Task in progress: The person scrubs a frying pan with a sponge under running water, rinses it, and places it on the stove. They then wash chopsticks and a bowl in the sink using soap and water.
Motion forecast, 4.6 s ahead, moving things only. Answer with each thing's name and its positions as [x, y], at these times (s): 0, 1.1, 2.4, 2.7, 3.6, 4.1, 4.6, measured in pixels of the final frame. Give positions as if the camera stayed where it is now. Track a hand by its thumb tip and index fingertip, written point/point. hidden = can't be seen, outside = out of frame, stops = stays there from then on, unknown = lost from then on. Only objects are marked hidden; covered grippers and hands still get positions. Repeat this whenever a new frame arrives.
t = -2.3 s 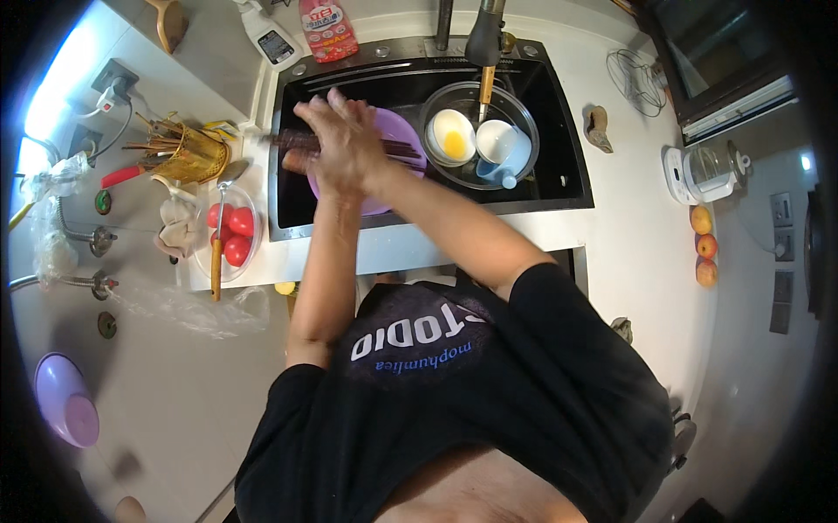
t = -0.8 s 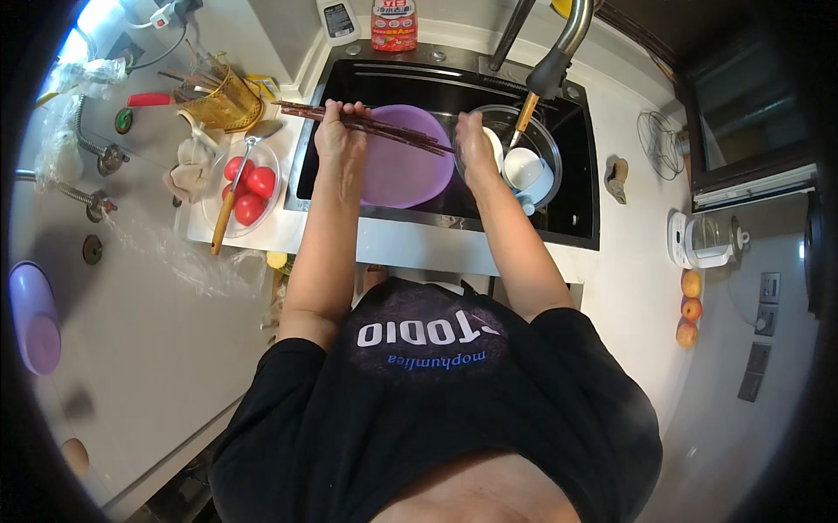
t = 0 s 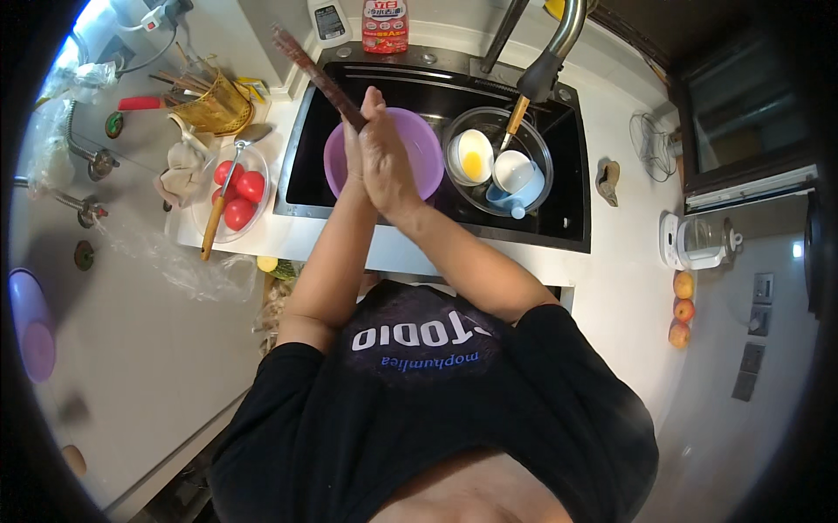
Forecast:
bundle of dark brown chopsticks: [338, 99] [402, 74] [400, 126] [414, 147] [378, 124] [380, 141] [381, 132]
left hand: [352, 108]/[382, 92] [400, 109]/[427, 97] [410, 148]/[412, 156] [416, 170]/[408, 184] [386, 117]/[411, 102] [374, 122]/[394, 106] [378, 122]/[399, 109]
right hand: [380, 116]/[376, 97] [417, 95]/[411, 84] [419, 156]/[408, 126] [422, 153]/[397, 129] [376, 129]/[391, 97] [379, 131]/[385, 108] [396, 113]/[403, 96]

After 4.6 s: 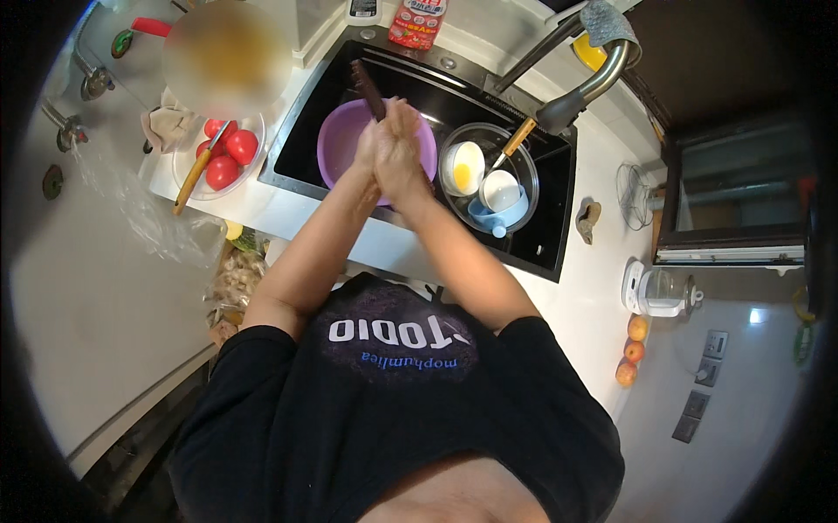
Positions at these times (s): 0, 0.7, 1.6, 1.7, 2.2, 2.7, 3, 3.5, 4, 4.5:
bundle of dark brown chopsticks: [388, 123] [417, 126] [407, 90] [436, 78] [432, 75] [438, 71] [423, 72] [488, 96] [438, 73] [418, 73]
left hand: [387, 112]/[411, 104] [416, 108]/[436, 111] [438, 124]/[444, 119] [445, 123]/[452, 109] [403, 107]/[441, 103] [419, 107]/[447, 102] [419, 107]/[437, 102] [416, 107]/[429, 106] [400, 109]/[417, 112] [406, 117]/[430, 123]
right hand: [409, 108]/[417, 93] [423, 111]/[440, 91] [481, 109]/[449, 100] [471, 99]/[439, 91] [433, 104]/[428, 92] [450, 98]/[432, 84] [433, 109]/[430, 90] [467, 86]/[440, 98] [408, 115]/[406, 116] [397, 119]/[399, 113]

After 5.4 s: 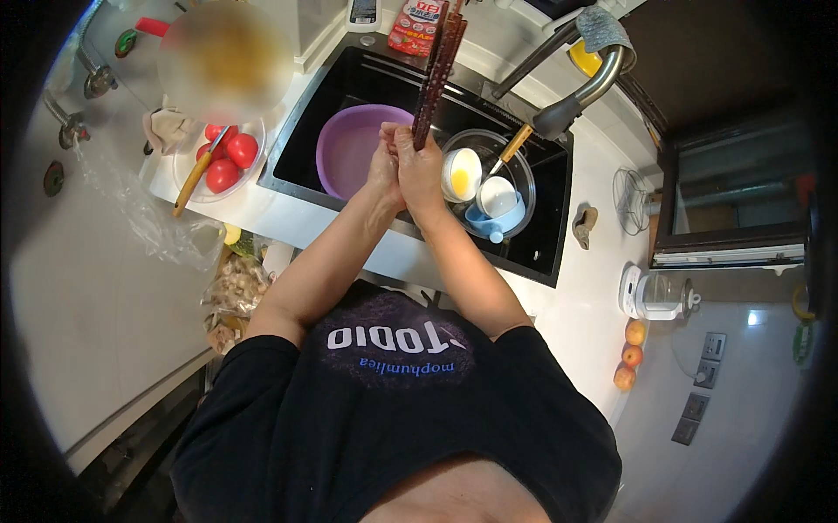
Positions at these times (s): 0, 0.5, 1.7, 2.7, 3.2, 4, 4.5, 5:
bundle of dark brown chopsticks: [433, 85] [394, 108] [360, 120] [358, 164] [370, 156] [357, 159] [368, 159] [377, 159]
left hand: [392, 130]/[411, 133] [401, 102]/[409, 107] [331, 58]/[342, 80] [338, 124]/[348, 129] [361, 119]/[381, 126] [335, 120]/[357, 124] [364, 120]/[382, 126] [357, 129]/[376, 136]
right hand: [403, 127]/[392, 127] [404, 158]/[412, 157] [370, 165]/[376, 170] [391, 145]/[387, 148] [378, 113]/[375, 115] [394, 149]/[390, 150] [380, 108]/[375, 114] [382, 124]/[373, 132]

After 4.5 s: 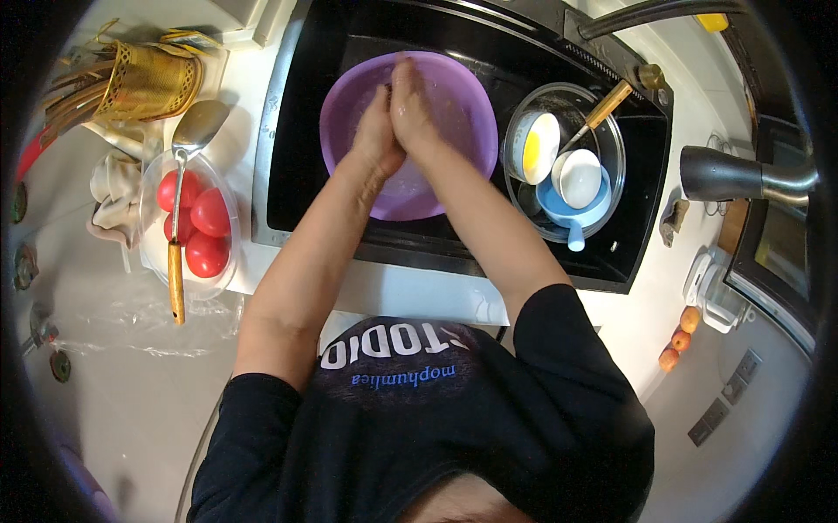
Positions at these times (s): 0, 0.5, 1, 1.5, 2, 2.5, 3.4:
bundle of dark brown chopsticks: [396, 132] [410, 126] [379, 119] [371, 126] [384, 123] [376, 99] [363, 117]
left hand: [379, 84]/[409, 83] [372, 91]/[403, 91] [380, 114]/[400, 116] [369, 106]/[386, 111] [395, 131]/[417, 137] [392, 115]/[418, 123] [379, 111]/[376, 115]
right hand: [400, 67]/[395, 66] [409, 76]/[397, 83] [393, 108]/[377, 120] [386, 113]/[372, 120] [402, 125]/[390, 135] [399, 112]/[391, 118] [417, 119]/[412, 107]

